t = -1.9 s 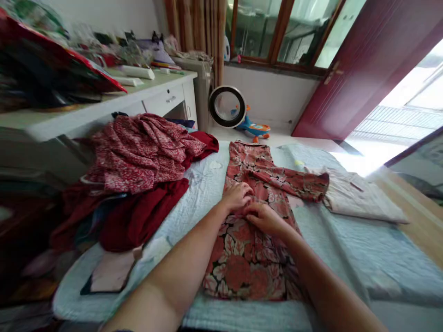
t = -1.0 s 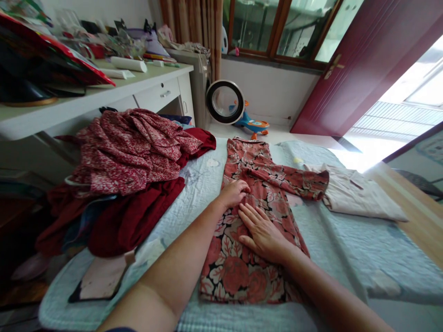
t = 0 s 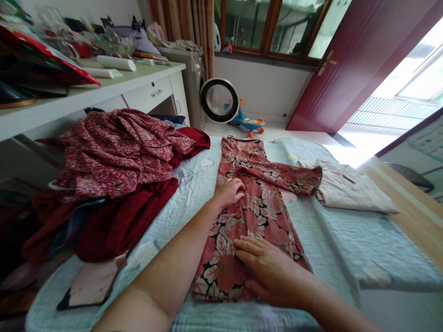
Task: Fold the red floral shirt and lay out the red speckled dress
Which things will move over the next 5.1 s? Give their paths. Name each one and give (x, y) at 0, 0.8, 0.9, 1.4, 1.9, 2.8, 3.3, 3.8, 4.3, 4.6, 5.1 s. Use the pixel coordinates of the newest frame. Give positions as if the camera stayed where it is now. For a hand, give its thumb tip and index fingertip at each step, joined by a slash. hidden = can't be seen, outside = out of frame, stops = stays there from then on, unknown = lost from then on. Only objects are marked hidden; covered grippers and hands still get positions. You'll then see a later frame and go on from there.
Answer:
left hand: (242, 193)/(244, 191) (228, 181)/(234, 173) (231, 184)/(234, 177) (229, 186)/(228, 180) (234, 163)/(235, 160) (229, 152)/(229, 151) (233, 152)/(232, 146) (233, 148)/(230, 146) (233, 150)/(232, 146) (236, 150)/(231, 144) (231, 146)/(229, 142)
right hand: (248, 283)/(230, 256) (236, 188)/(230, 182) (235, 187)/(230, 182) (235, 188)/(230, 183) (236, 187)/(230, 182) (239, 184)/(234, 179) stops

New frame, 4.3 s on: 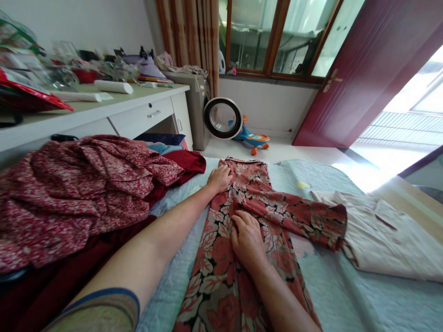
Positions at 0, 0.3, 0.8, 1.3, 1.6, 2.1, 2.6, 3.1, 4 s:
left hand: (231, 175)/(231, 170) (235, 175)/(230, 167) (229, 171)/(227, 166) (232, 184)/(230, 173) (229, 199)/(228, 188) (226, 207)/(230, 202) (233, 206)/(235, 197) (239, 209)/(236, 196) (241, 211)/(236, 198)
right hand: (235, 226)/(229, 217) (235, 226)/(229, 217) (235, 225)/(229, 218) (235, 226)/(229, 218) (235, 226)/(229, 218) (235, 226)/(230, 218) (235, 227)/(230, 218) (241, 228)/(233, 226) (252, 233)/(248, 239)

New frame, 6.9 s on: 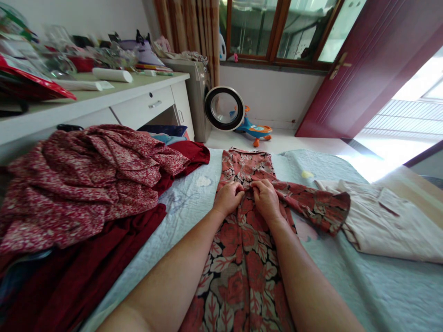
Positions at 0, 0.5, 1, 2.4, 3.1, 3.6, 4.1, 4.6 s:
left hand: (243, 192)/(243, 193) (240, 187)/(242, 190) (241, 188)/(243, 190) (238, 191)/(242, 186) (237, 191)/(240, 183) stops
right hand: (256, 188)/(250, 185) (248, 191)/(246, 193) (243, 191)/(242, 192) (247, 196)/(241, 190) (248, 194)/(243, 196) (250, 194)/(245, 195) (255, 194)/(248, 188) (256, 191)/(253, 189)

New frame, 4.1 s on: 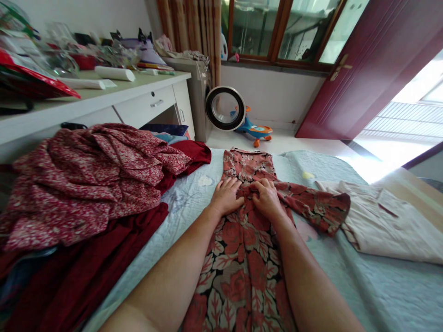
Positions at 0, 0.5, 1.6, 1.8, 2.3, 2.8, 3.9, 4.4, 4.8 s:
left hand: (244, 197)/(242, 183) (245, 197)/(243, 183) (242, 187)/(242, 189) (242, 187)/(242, 190) (241, 187)/(242, 190) (241, 188)/(243, 190) (243, 191)/(241, 184) (246, 197)/(242, 183) (243, 189)/(243, 183)
right hand: (256, 194)/(250, 188) (258, 191)/(254, 189) (257, 188)/(254, 185) (251, 192)/(247, 189) (252, 190)/(250, 190) (245, 194)/(243, 188) (248, 196)/(246, 196) (260, 193)/(254, 193) (260, 194)/(256, 182)

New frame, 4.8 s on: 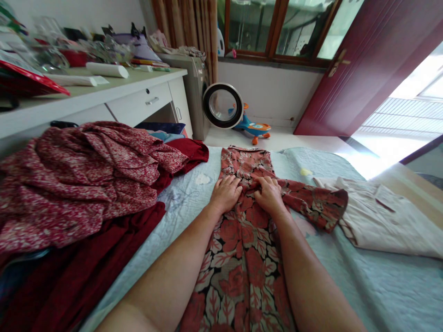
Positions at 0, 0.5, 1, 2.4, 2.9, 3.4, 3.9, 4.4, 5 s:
left hand: (241, 187)/(241, 181) (237, 189)/(234, 175) (243, 193)/(236, 178) (243, 195)/(237, 179) (237, 189)/(235, 178) (236, 184)/(236, 176) (224, 167)/(217, 167) (225, 167)/(223, 167) (229, 167)/(232, 167)
right hand: (258, 191)/(254, 180) (272, 186)/(266, 183) (259, 184)/(255, 178) (254, 186)/(255, 190) (246, 191)/(240, 185) (246, 191)/(239, 185) (246, 187)/(242, 183) stops

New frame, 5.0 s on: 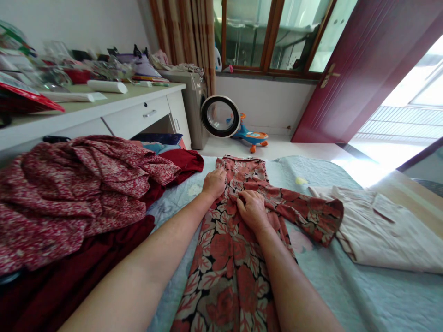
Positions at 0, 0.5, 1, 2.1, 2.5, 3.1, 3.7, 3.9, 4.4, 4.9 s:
red floral shirt: (240, 231) (240, 231) (239, 231) (240, 242) (242, 247) (241, 248) (242, 244) (242, 246) (242, 258) (243, 267)
left hand: (223, 177)/(226, 177) (224, 171)/(226, 168) (232, 172)/(226, 164) (220, 248)/(223, 227) (218, 295)/(219, 262) outside/(215, 298) outside/(215, 300) outside/(213, 301) outside/(213, 319) outside/(210, 322)
right hand: (238, 199)/(237, 195) (238, 199)/(237, 195) (238, 199)/(237, 195) (237, 201)/(237, 197) (236, 202)/(236, 198) (247, 200)/(246, 194) (240, 206)/(241, 200) (240, 213)/(246, 199) (244, 295)/(241, 270) outside/(218, 325)

